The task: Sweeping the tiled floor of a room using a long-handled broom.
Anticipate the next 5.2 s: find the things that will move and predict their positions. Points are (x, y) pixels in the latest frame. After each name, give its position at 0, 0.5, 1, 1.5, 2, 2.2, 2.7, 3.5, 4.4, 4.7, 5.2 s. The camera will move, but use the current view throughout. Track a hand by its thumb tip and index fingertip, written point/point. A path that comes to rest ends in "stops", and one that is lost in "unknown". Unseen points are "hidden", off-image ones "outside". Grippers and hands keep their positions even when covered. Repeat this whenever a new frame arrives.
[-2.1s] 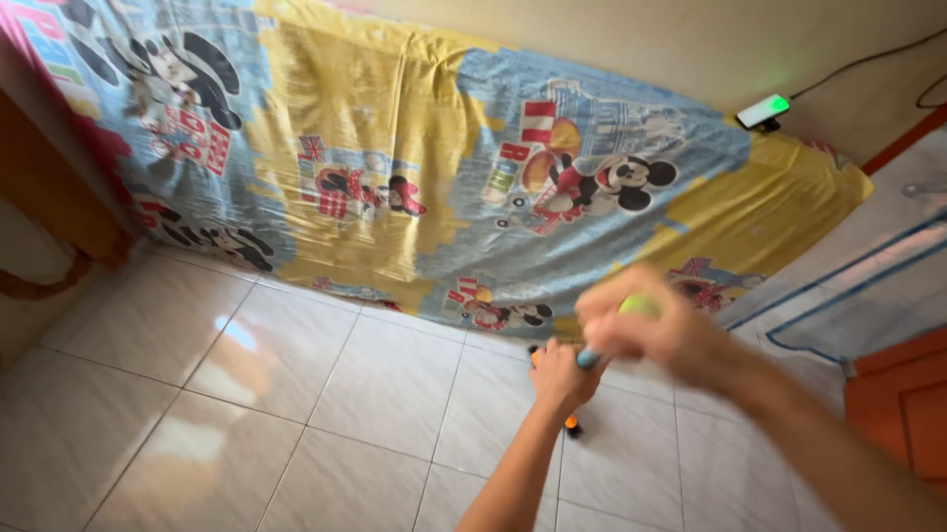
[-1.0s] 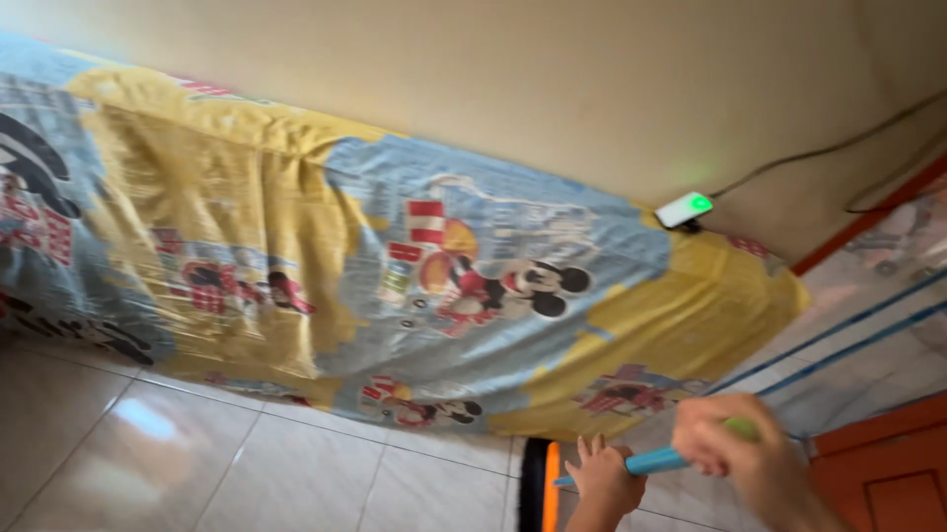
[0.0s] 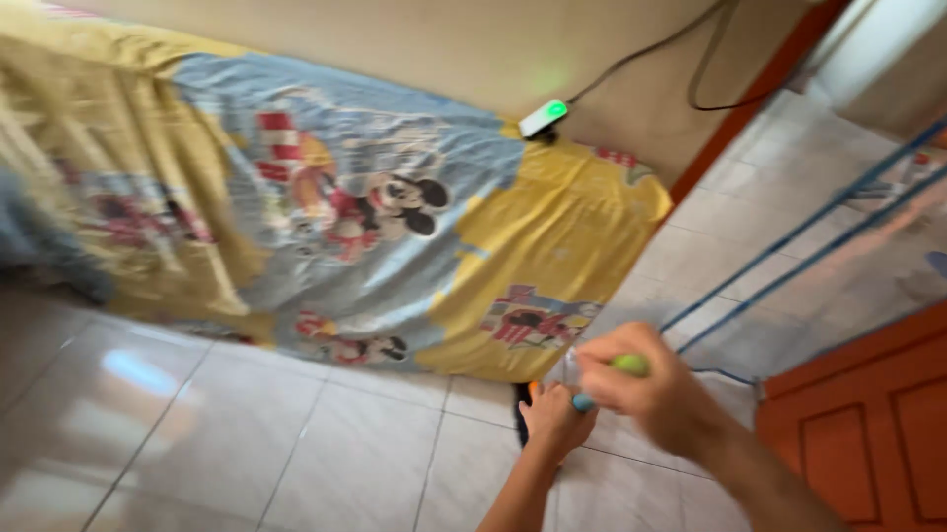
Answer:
broom with blue handle and orange head: (580, 402) (223, 489) (291, 515) (419, 525) outside outside outside outside outside outside outside
left hand: (593, 408)/(579, 398) (275, 475)/(264, 481) (350, 499)/(351, 495) (468, 483)/(450, 477) (620, 519)/(611, 509) (703, 484)/(681, 463) outside outside outside outside outside
right hand: (594, 368)/(591, 359) (242, 439)/(264, 471) (249, 508)/(255, 495) outside outside outside outside outside outside outside outside

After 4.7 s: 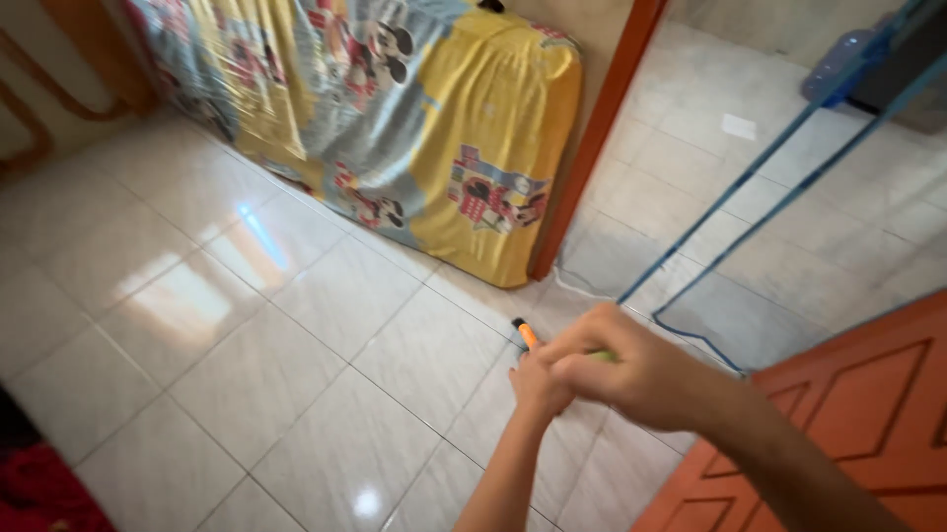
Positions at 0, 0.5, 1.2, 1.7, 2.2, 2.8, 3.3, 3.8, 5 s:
broom with blue handle and orange head: (556, 366) (402, 466) (624, 347) (579, 341) (461, 223) (460, 279) (545, 157) (605, 210) (758, 222)
left hand: (578, 364)/(567, 356) (414, 490)/(385, 486) (626, 353)/(598, 337) (605, 334)/(588, 333) (491, 258)/(452, 263) (488, 305)/(478, 300) (552, 204)/(524, 209) (597, 244)/(588, 241) (746, 294)/(722, 297)
right hand: (569, 345)/(565, 352) (485, 359)/(496, 401) (616, 294)/(654, 320) (598, 268)/(601, 288) outside/(555, 64) (434, 207)/(455, 224) outside/(595, 33) (622, 129)/(646, 138) (874, 77)/(883, 107)

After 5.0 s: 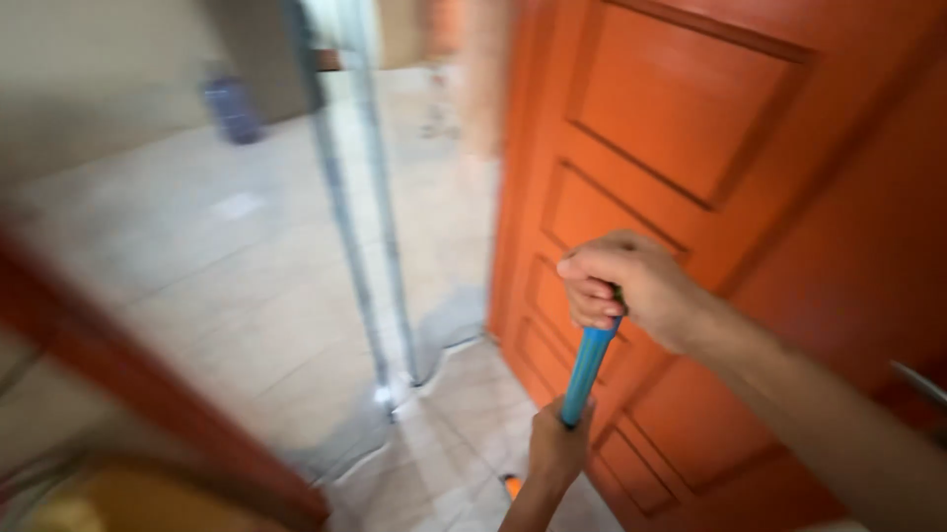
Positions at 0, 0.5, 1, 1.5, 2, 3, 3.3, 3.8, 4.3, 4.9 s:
broom with blue handle and orange head: (577, 399) (585, 466) (720, 431) (598, 415) (521, 378) outside (520, 523) outside outside outside
left hand: (585, 405)/(576, 424) (570, 470)/(566, 472) (711, 449)/(697, 456) (599, 438)/(603, 437) (525, 399)/(526, 392) outside (521, 521)/(523, 521) outside outside outside
right hand: (569, 272)/(617, 297) (680, 457)/(672, 483) (789, 277)/(806, 318) (675, 388)/(664, 416) (575, 376)/(562, 395) outside outside outside outside outside

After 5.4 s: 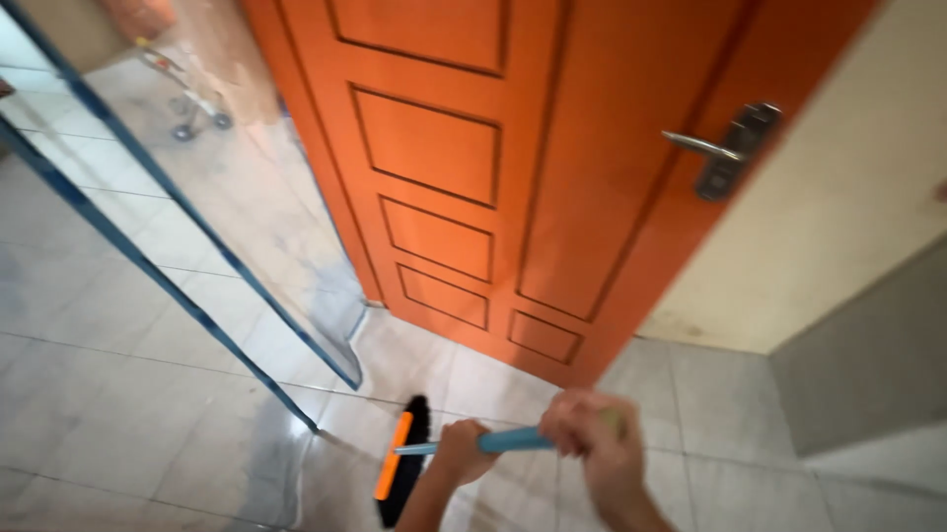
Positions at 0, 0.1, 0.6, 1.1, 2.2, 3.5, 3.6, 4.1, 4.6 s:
broom with blue handle and orange head: (488, 442) (435, 434) (314, 380) (224, 317) (116, 229) (152, 161) (140, 154) (121, 177) (76, 140)
left hand: (502, 448)/(491, 450) (451, 445)/(443, 444) (349, 397)/(345, 396) (269, 341)/(267, 348) (177, 269)/(191, 269) (203, 190)/(209, 190) (194, 180)/(193, 180) (184, 210)/(187, 212) (142, 167)/(140, 182)
right hand: (576, 404)/(569, 436) (502, 403)/(492, 429) (340, 328)/(335, 350) (175, 230)/(197, 250) outside/(7, 120) (74, 70)/(84, 84) (73, 64)/(82, 79) (12, 74)/(29, 89) outside

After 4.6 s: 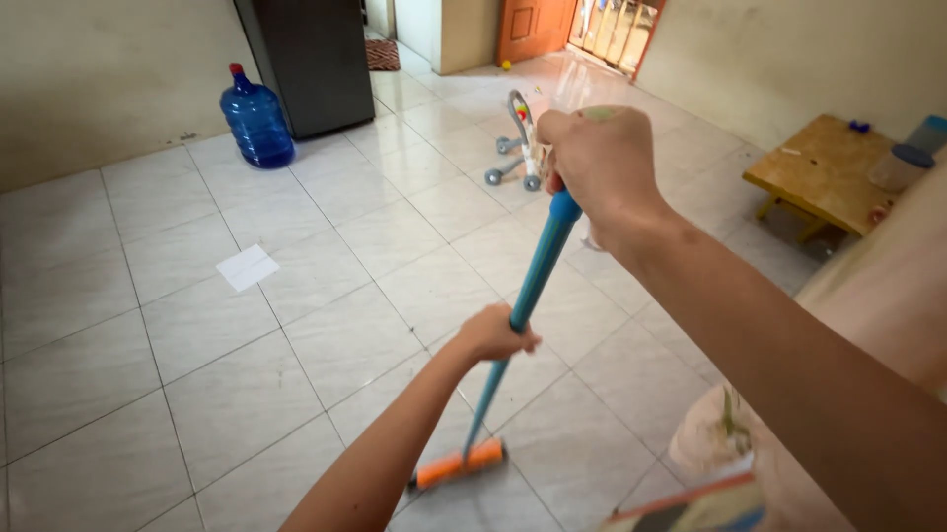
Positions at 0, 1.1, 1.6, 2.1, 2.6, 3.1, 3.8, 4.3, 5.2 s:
broom with blue handle and orange head: (519, 319) (311, 390) outside (233, 449) (263, 476) (223, 447) (281, 399) outside outside
left hand: (539, 336)/(522, 347) (362, 372)/(346, 409) outside (258, 418)/(250, 403) (301, 454)/(296, 459) (270, 409)/(266, 442) (317, 366)/(310, 391) outside outside
right hand: (543, 127)/(551, 155) (336, 200)/(383, 218) (222, 428)/(261, 432) (109, 457)/(132, 452) (188, 415)/(244, 400) (111, 261)/(167, 280) (184, 399)/(223, 397) (96, 495)/(138, 509) outside

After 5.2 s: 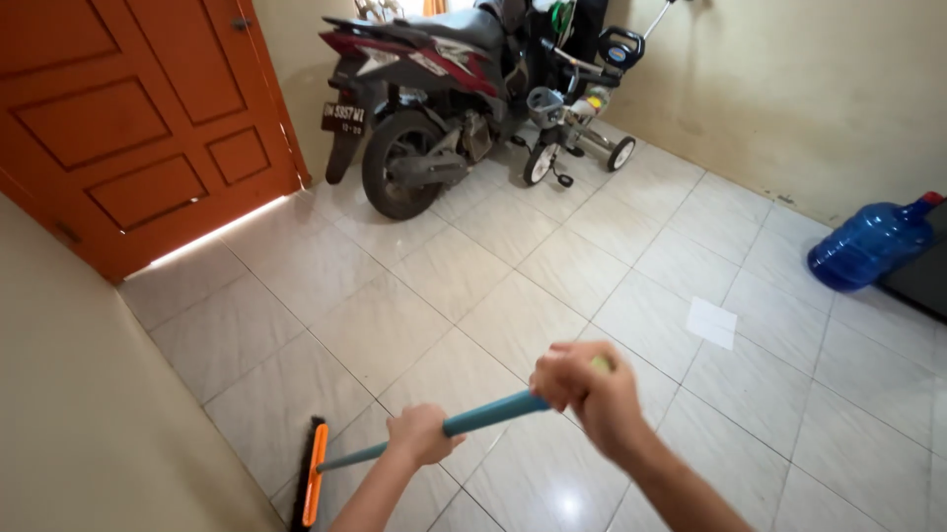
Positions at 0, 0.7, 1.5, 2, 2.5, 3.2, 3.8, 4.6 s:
broom with blue handle and orange head: (453, 426) (512, 381) (517, 358) (522, 416) (490, 358) (529, 353) (423, 318) (327, 292)
left hand: (465, 439)/(445, 440) (539, 396)/(514, 407) (542, 361)/(525, 368) (537, 416)/(526, 420) (514, 366)/(490, 374) (558, 359)/(535, 358) (448, 342)/(443, 344) (344, 312)/(338, 309)
right hand: (554, 356)/(583, 396) (605, 221)/(643, 239) (589, 253)/(626, 280) (570, 356)/(605, 377) (601, 202)/(614, 228) (522, 292)/(519, 290) (460, 229)/(467, 247) (379, 222)/(380, 242)

